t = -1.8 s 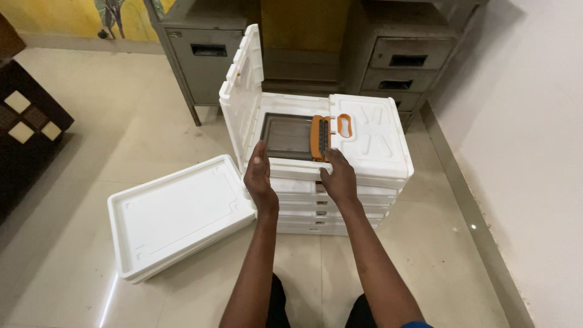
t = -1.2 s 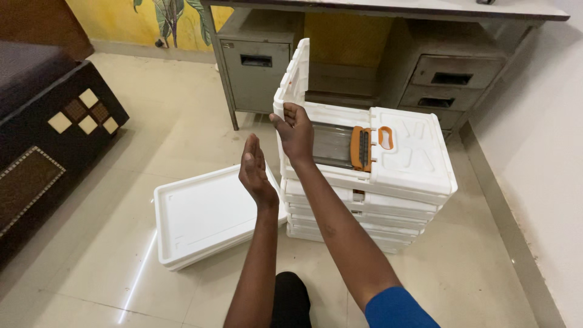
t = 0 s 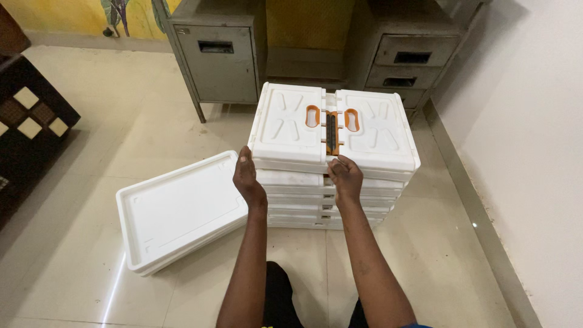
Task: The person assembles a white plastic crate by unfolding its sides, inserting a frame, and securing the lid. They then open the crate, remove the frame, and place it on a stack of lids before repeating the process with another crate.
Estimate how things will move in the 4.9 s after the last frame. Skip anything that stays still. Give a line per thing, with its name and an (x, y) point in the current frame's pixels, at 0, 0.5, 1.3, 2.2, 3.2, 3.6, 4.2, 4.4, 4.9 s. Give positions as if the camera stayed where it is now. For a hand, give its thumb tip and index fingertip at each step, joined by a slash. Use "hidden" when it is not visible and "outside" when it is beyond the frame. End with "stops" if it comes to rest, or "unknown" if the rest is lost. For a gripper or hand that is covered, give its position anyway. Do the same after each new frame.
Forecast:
white folding crate with orange handles: (332, 131) (334, 137) (339, 121) stops
left hand: (242, 158)/(244, 148) (243, 151)/(244, 148) (236, 172)/(241, 160) (255, 207)/(268, 180) (309, 155)/(313, 127) (332, 88)/(328, 62) unknown
right hand: (335, 163)/(338, 157) (404, 169)/(419, 174) (419, 185)/(414, 183) (394, 206)/(381, 192) (470, 136)/(437, 126) outside unknown

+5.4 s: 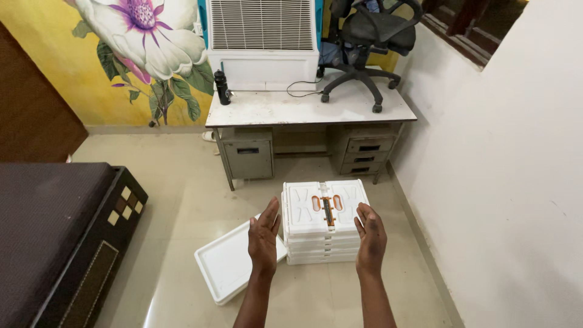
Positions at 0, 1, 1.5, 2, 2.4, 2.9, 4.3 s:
left hand: (251, 219)/(274, 202) (211, 228)/(230, 208) (214, 235)/(229, 209) (198, 215)/(219, 193) (180, 202)/(209, 187) (189, 203)/(218, 190) (296, 214)/(298, 196)
right hand: (374, 216)/(364, 206) (332, 237)/(337, 225) (331, 244)/(342, 230) (309, 237)/(325, 226) (284, 249)/(304, 239) (279, 271)/(307, 257) (391, 237)/(391, 223)

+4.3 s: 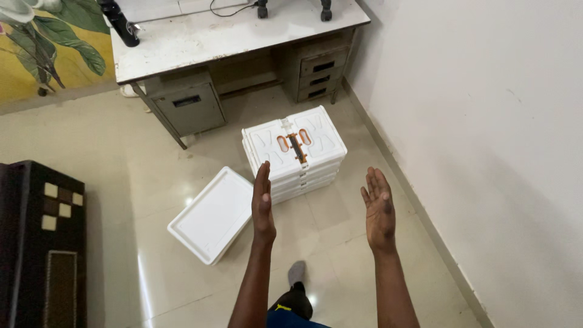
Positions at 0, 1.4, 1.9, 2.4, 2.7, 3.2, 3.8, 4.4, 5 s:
white folding crate with orange handles: (296, 145) (296, 145) (296, 145) (296, 145) (296, 145) (296, 145) (302, 151) (304, 151) (306, 156)
left hand: (266, 197)/(262, 166) (283, 179)/(275, 168) (279, 183)/(268, 172) (274, 189)/(263, 179) (273, 187)/(263, 177) (279, 182)/(261, 177) (277, 183)/(261, 178) (276, 181)/(263, 177) (274, 183)/(260, 190)
right hand: (385, 196)/(378, 172) (351, 157)/(344, 149) (344, 162)/(340, 149) (346, 168)/(341, 154) (346, 165)/(342, 154) (335, 162)/(342, 150) (340, 158)/(353, 152) (346, 159)/(352, 155) (346, 166)/(357, 168)

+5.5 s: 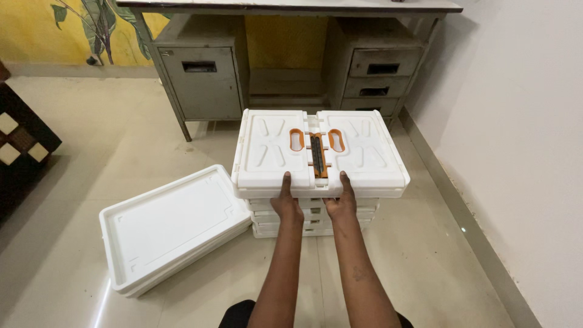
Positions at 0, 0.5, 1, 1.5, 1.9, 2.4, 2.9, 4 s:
white folding crate with orange handles: (317, 153) (321, 157) (381, 169) (539, 303) outside outside outside outside
left hand: (289, 175)/(280, 179) (304, 183)/(301, 184) (354, 192)/(348, 187) (474, 304)/(462, 289) outside outside outside outside
right hand: (342, 174)/(341, 176) (345, 183)/(345, 185) (400, 205)/(398, 208) outside outside outside outside outside

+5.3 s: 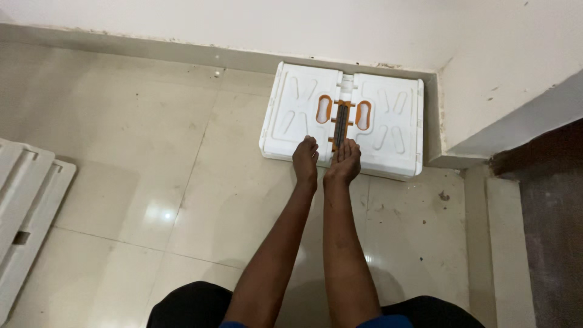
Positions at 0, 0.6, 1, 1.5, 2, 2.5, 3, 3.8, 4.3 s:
white folding crate with orange handles: (342, 122) (342, 122) (342, 122) (329, 122) (325, 123) (325, 131) (324, 133) (320, 145) (320, 144)
left hand: (305, 140)/(313, 142) (291, 157)/(301, 158) (298, 158)/(310, 162) (306, 157)/(322, 161) (302, 156)/(318, 160) (298, 159)/(316, 161) (293, 156)/(311, 156) (263, 139)/(275, 144) (232, 134)/(248, 135)
right hand: (357, 148)/(350, 141) (357, 162)/(342, 158) (367, 164)/(350, 166) (372, 162)/(355, 166) (376, 161)/(356, 159) (419, 168)/(403, 155) (451, 174)/(432, 158) (354, 155)/(341, 145) (346, 154)/(331, 145)

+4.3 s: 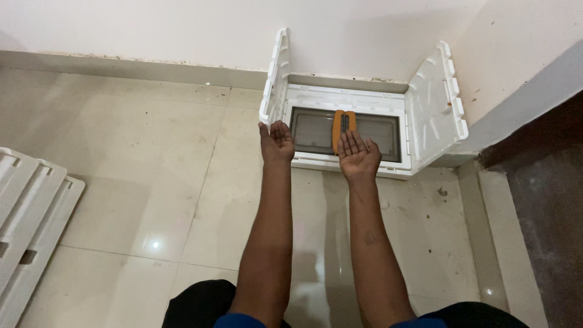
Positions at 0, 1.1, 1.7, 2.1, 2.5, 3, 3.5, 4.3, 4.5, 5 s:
white folding crate with orange handles: (344, 130) (340, 124) (341, 125) (343, 126) (345, 124) (350, 122) stops
left hand: (259, 123)/(274, 125) (323, 139)/(326, 143) (329, 142)/(325, 140) (335, 146)/(328, 142) (336, 150)/(334, 146) (342, 157)/(338, 154) (340, 171)/(335, 169) (338, 174)/(335, 171) (341, 168)/(335, 169) (347, 155)/(338, 154)
right hand: (369, 139)/(353, 132) (366, 138)/(359, 139) (353, 139)/(351, 144) (350, 145)/(350, 142) (351, 145)/(350, 141) (351, 153)/(352, 148) (351, 165)/(352, 160) (362, 168)/(362, 166) (370, 152)/(368, 150) (359, 147)/(362, 145)

